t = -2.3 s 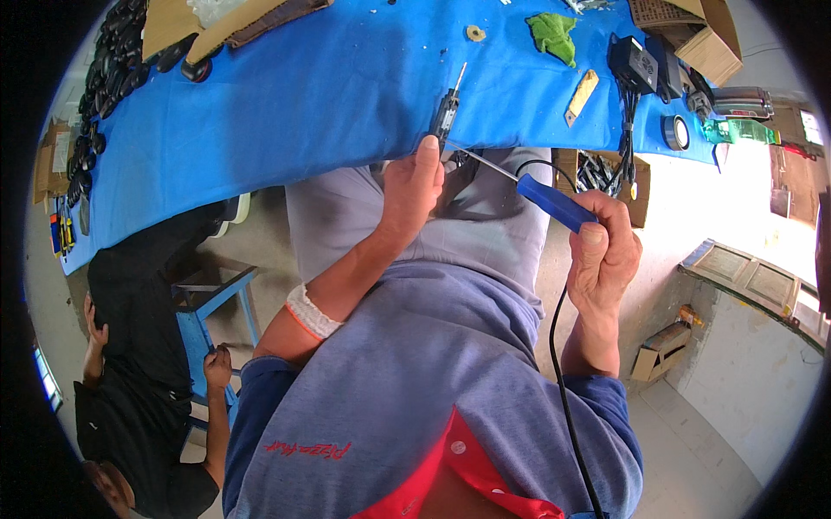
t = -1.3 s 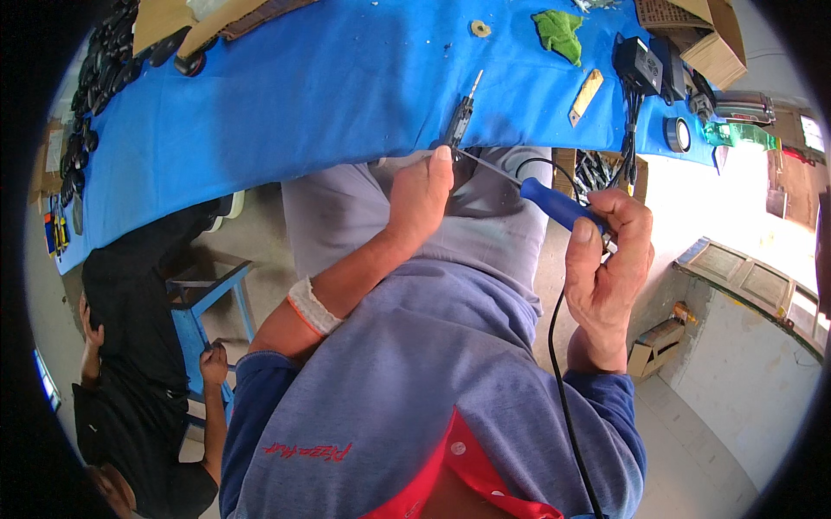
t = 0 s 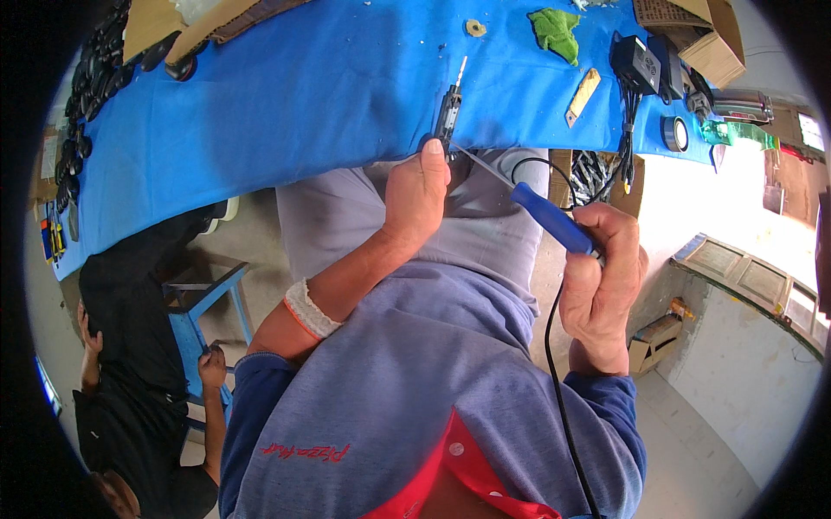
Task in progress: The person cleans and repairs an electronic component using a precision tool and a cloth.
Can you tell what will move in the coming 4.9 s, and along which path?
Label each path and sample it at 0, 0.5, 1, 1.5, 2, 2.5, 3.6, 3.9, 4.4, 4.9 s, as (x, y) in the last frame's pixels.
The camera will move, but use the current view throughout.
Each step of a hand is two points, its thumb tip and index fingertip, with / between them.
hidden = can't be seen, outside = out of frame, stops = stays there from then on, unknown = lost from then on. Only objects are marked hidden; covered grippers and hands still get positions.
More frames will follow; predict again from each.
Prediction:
blue-handled screwdriver: (527, 197) (528, 202) (536, 201) (536, 203) (537, 203) (534, 208) stops
right hand: (564, 239)/(582, 224) (565, 234)/(581, 215) (575, 233)/(581, 222) (576, 233)/(585, 207) (568, 232)/(574, 218) (571, 240)/(560, 219) (549, 243)/(552, 223) (548, 238)/(555, 212) (548, 238)/(560, 227) (560, 233)/(563, 216)

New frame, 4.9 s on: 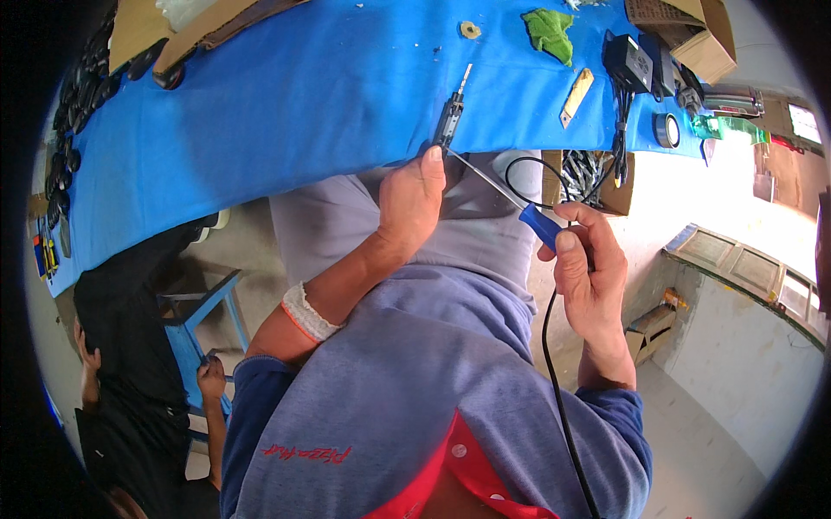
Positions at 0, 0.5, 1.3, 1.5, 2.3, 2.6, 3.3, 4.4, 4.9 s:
black electronic component with metal tip: (448, 126) (444, 126) (436, 124) (432, 129) (420, 131) (423, 127) (431, 123) (444, 104) (443, 104)
blue-handled screwdriver: (532, 217) (527, 218) (524, 215) (535, 223) (537, 75) (525, 64) (531, 70) stops
green cloth: (549, 34) (549, 34) (549, 34) (549, 34) (549, 34) (549, 34) (580, 55) (438, 128) (442, 117)
left hand: (435, 153)/(437, 184) (430, 153)/(440, 186) (424, 143)/(431, 190) (418, 144)/(427, 193) (407, 140)/(418, 190) (409, 140)/(421, 191) (417, 136)/(429, 187) (427, 146)/(442, 164) (423, 124)/(446, 174)
right hand: (559, 236)/(561, 219) (539, 248)/(547, 239) (538, 246)/(542, 229) (551, 248)/(556, 228) (542, 92)/(552, 86) (528, 79)/(539, 75) (589, 72)/(594, 68) (447, 140)/(444, 128) (460, 134)/(452, 118)

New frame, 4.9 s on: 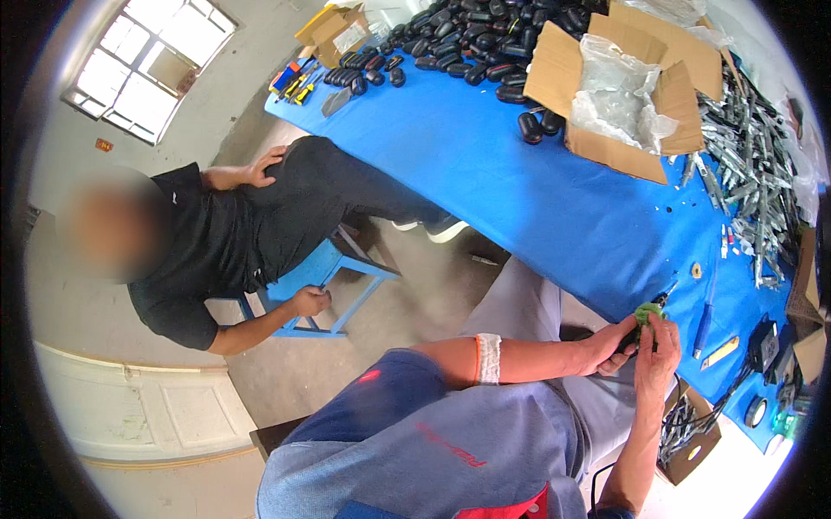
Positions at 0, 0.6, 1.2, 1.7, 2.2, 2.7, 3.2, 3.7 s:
black electronic component with metal tip: (653, 306) (655, 312) (655, 310) (657, 314) (642, 315) (643, 316) (648, 315) (655, 325)
blue-handled screwdriver: (708, 311) (708, 311) (708, 311) (708, 311) (708, 311) (708, 311) (708, 311) (652, 371)
green cloth: (648, 314) (645, 320) (645, 320) (640, 331) (743, 286) (714, 240) (743, 282) (705, 306)
left hand: (635, 310)/(623, 350) (634, 316)/(622, 354) (637, 316)/(624, 353) (640, 335)/(626, 354) (628, 312)/(614, 348) (628, 314)/(613, 350) (627, 315)/(619, 349) (638, 321)/(627, 362)
right hand: (649, 331)/(653, 319) (646, 330)/(651, 328) (649, 329)/(651, 323) (641, 345)/(643, 338) (751, 285)/(753, 286) (717, 248)/(724, 244) (743, 279)/(736, 275) (711, 306)/(711, 296)

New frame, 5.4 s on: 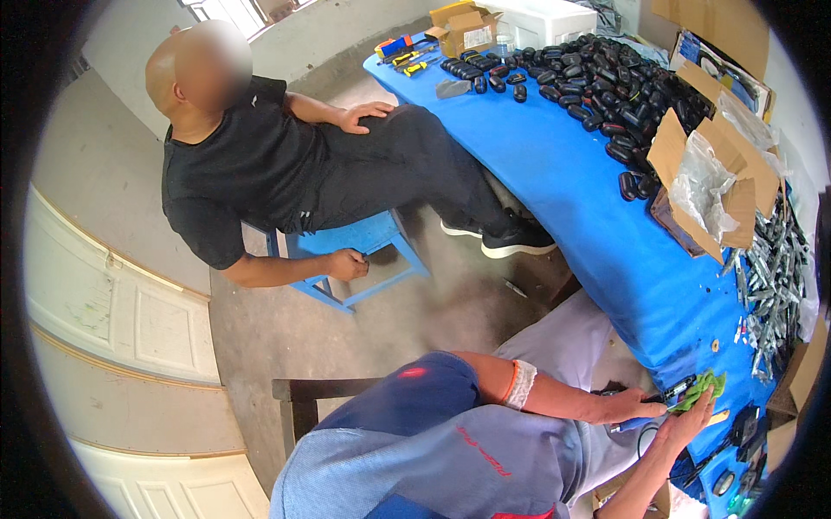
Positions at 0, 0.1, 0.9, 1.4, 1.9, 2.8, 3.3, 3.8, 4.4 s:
black electronic component with metal tip: (674, 391) (669, 396) (676, 391) (684, 388) (690, 392) (685, 387) (678, 372) (673, 379) (674, 365)
blue-handled screwdriver: (643, 420) (640, 423) (654, 412) (666, 411) (670, 415) (668, 408) (664, 396) (661, 403) (692, 400)
green cloth: (701, 389) (701, 390) (706, 382) (709, 386) (710, 394) (742, 384) stops
left hand: (663, 410)/(649, 425) (660, 416)/(648, 425) (670, 413)/(653, 421) (678, 406)/(667, 420) (682, 409)/(673, 421) (675, 404)/(664, 416) (674, 388)/(655, 410) (658, 407)/(662, 404) (663, 364)/(647, 400)
right hand: (712, 391)/(710, 383) (712, 390)/(707, 383) (714, 379)/(706, 378) (718, 387)/(707, 381) (719, 393)/(706, 390) (738, 379)/(744, 384) (712, 397)/(719, 393) (623, 413)/(673, 392) (669, 421)/(691, 401)

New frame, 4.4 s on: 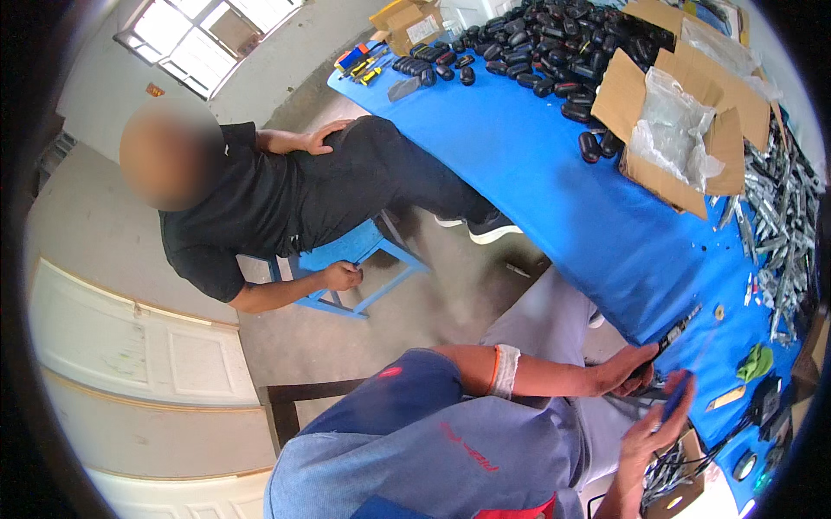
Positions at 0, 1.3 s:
blue-handled screwdriver: (683, 383) (682, 415)
right hand: (662, 405)/(691, 378) (689, 439)/(689, 422)

